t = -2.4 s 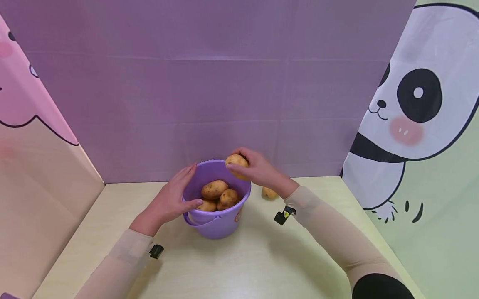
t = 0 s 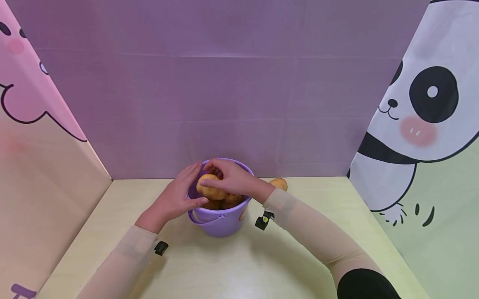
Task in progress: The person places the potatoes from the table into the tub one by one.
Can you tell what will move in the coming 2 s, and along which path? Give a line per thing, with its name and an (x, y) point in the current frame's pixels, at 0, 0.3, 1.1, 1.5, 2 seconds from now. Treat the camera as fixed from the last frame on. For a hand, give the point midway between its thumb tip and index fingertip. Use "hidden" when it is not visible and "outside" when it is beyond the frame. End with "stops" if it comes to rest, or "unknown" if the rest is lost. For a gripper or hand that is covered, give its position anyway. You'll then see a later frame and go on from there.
oblong brown potato: (211, 187) (213, 201) stops
right hand: (197, 177) (199, 175) (230, 164) (254, 170) (263, 174)

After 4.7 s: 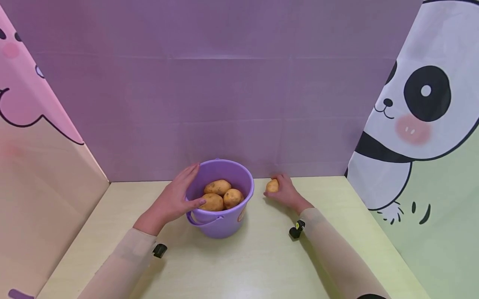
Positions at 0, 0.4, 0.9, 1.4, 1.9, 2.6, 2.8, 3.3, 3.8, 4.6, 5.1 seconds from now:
round yellow potato: (273, 187) (274, 185) (273, 180) (272, 174) (267, 171) (256, 166) (253, 165) (243, 165) (232, 169) (220, 174) (217, 175)
right hand: (261, 186) (262, 183) (259, 178) (257, 173) (252, 171) (241, 167) (238, 166) (228, 167) (219, 170) (207, 175) (204, 177)

